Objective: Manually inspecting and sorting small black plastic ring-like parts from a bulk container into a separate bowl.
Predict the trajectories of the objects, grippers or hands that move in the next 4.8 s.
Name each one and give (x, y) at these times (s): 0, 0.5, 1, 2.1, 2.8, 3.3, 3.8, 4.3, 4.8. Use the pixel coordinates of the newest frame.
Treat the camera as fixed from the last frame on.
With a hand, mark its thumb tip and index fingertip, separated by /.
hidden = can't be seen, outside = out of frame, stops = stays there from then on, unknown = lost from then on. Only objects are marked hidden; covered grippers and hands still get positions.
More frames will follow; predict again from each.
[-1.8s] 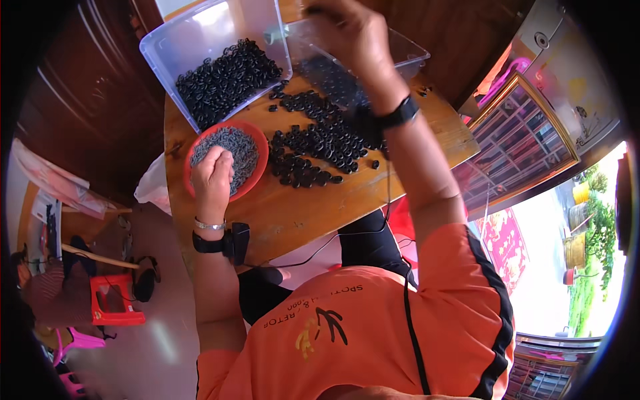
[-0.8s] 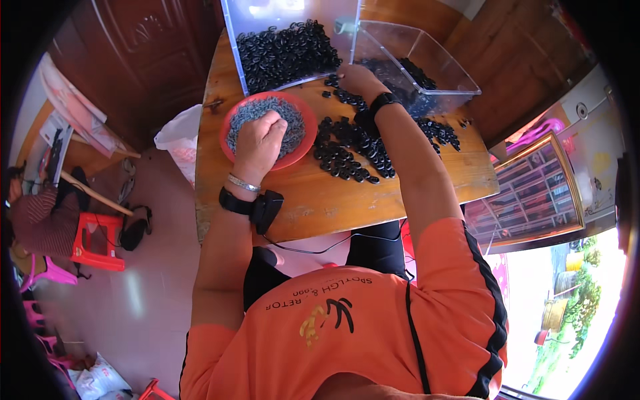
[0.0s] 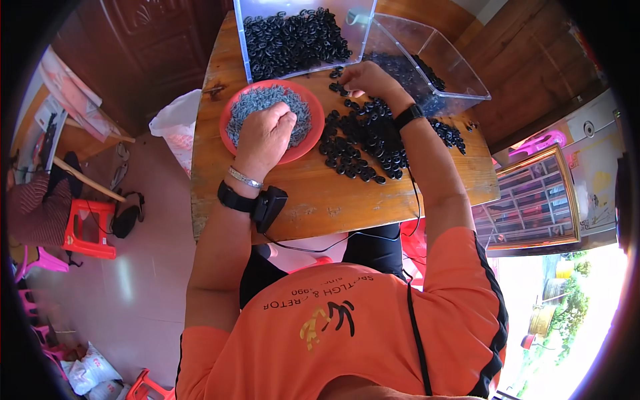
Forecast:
small black oval plastic ring: (345, 91) (305, 122) (308, 129) (304, 119) (301, 114) (288, 108) (261, 95) hidden hidden
left hand: (293, 115)/(289, 123) (306, 127)/(298, 130) (305, 131)/(299, 132) (305, 127)/(298, 128) (302, 120)/(301, 134) (289, 115)/(293, 128) (262, 97)/(266, 113) (268, 99)/(272, 116) (283, 108)/(282, 124)
right hand: (346, 88)/(343, 85) (310, 123)/(306, 117) (318, 123)/(313, 118) (313, 119)/(312, 115) (308, 117)/(303, 112) (299, 112)/(291, 104) (283, 111)/(282, 107) (289, 101)/(290, 103) (300, 103)/(296, 104)

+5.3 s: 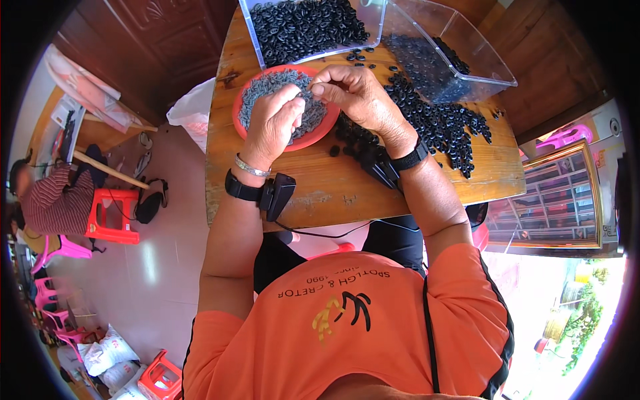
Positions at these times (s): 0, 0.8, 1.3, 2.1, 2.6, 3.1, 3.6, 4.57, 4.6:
small black oval plastic ring: hidden hidden hidden (344, 83) (311, 101) (310, 102) (301, 108) hidden hidden
left hand: (301, 98)/(303, 107) (304, 99)/(306, 112) (289, 89)/(291, 107) (295, 91)/(296, 108) (293, 91)/(302, 105) (291, 92)/(300, 106) (296, 96)/(303, 98) (289, 94)/(301, 93) (288, 94)/(300, 93)
right hand: (315, 90)/(312, 89) (314, 95)/(312, 93) (361, 86)/(361, 77) (347, 87)/(344, 82) (318, 104)/(310, 92) (318, 108)/(314, 98) (310, 113)/(310, 105) (305, 118)/(306, 109) (306, 119)/(306, 110)

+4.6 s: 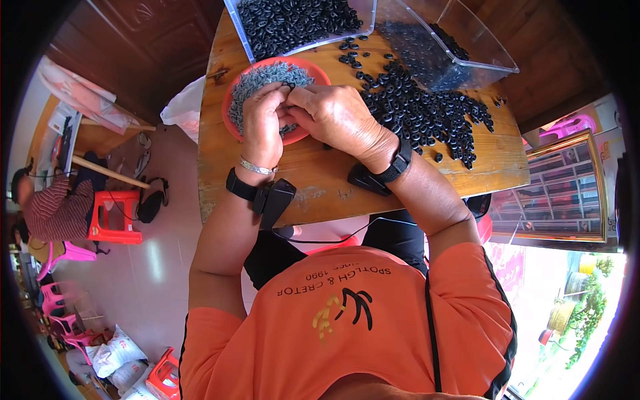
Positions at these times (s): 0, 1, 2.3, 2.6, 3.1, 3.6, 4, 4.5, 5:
small black oval plastic ring: hidden (285, 82) (309, 85) (308, 84) (304, 87) (297, 95) (291, 94) (294, 93) (309, 77)
left hand: (277, 88)/(289, 86) (272, 86)/(283, 79) (287, 91)/(296, 105) (294, 95)/(297, 110) (291, 93)/(297, 108) (282, 95)/(291, 109) (278, 95)/(283, 109) stops
right hand: (296, 112)/(296, 103) (302, 104)/(298, 100) (318, 86)/(308, 74) (317, 87)/(307, 77) (313, 98)/(300, 79) (309, 104)/(299, 87) (314, 100)/(300, 91) (314, 96)/(307, 86) (313, 86)/(309, 75)

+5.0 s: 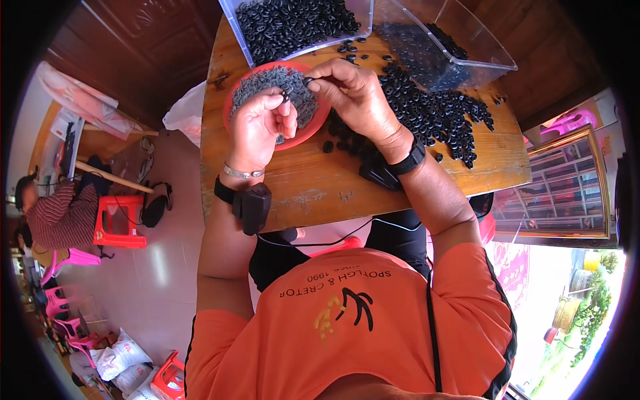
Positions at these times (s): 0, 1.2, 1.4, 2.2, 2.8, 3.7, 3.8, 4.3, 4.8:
small black oval plastic ring: (308, 81) (307, 91) (306, 94) stops
left hand: (275, 97)/(281, 110) (292, 100)/(296, 115) (295, 101)/(298, 116) (296, 101)/(299, 115) (295, 101)/(300, 114) (298, 101)/(299, 117) (298, 101)/(298, 117) (296, 100)/(301, 114) (297, 100)/(302, 113)
right hand: (312, 90)/(308, 79) (313, 88)/(306, 82) (312, 91)/(304, 86) (313, 97)/(301, 86) (314, 100)/(301, 87) stops

